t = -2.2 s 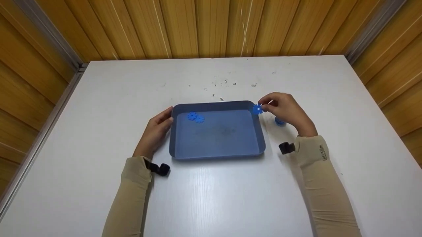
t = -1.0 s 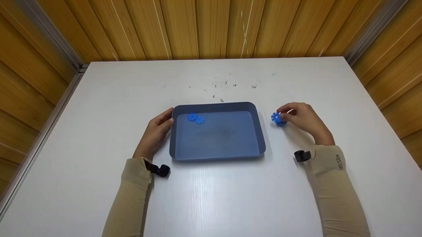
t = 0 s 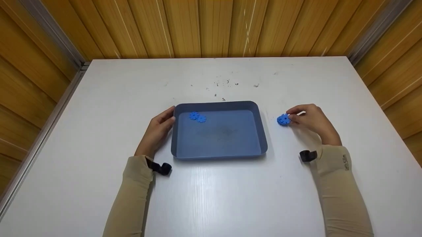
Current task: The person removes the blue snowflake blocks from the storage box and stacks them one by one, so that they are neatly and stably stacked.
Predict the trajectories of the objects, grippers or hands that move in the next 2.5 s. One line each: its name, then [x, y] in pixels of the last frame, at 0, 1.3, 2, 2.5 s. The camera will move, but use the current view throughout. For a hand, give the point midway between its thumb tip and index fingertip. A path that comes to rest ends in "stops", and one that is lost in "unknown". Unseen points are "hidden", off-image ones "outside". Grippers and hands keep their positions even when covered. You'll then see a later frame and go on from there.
right hand: [293, 118] [291, 116] [280, 108] unknown

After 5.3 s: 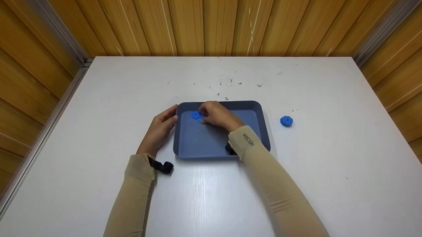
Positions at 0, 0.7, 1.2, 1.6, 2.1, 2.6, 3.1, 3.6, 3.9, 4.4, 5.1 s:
blue snowflake block: [202, 119] [204, 123] [209, 125] [214, 125] [223, 120] [235, 115] [249, 110] [264, 110] [271, 112] [284, 116] [287, 118]
right hand: [204, 119] [207, 124] [212, 124] [217, 123] [226, 119] [240, 114] [255, 110] [271, 109] [278, 111] [290, 115] [296, 118]

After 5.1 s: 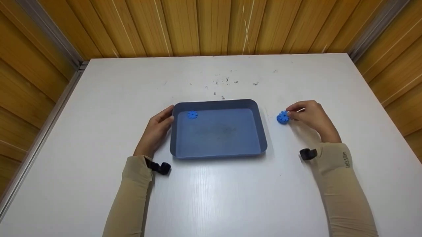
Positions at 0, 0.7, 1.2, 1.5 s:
right hand: [292, 115] [291, 114] [284, 108] unknown

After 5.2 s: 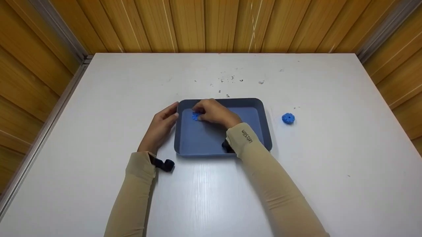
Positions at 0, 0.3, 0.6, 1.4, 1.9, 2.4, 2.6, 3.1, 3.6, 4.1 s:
blue snowflake block: [196, 116] [198, 118] [202, 119] [224, 114] [244, 106] [268, 104] [275, 106] [287, 112] [289, 115] hidden
right hand: [198, 117] [201, 119] [204, 118] [225, 113] [247, 104] [272, 102] [280, 104] [294, 110] [296, 113] unknown

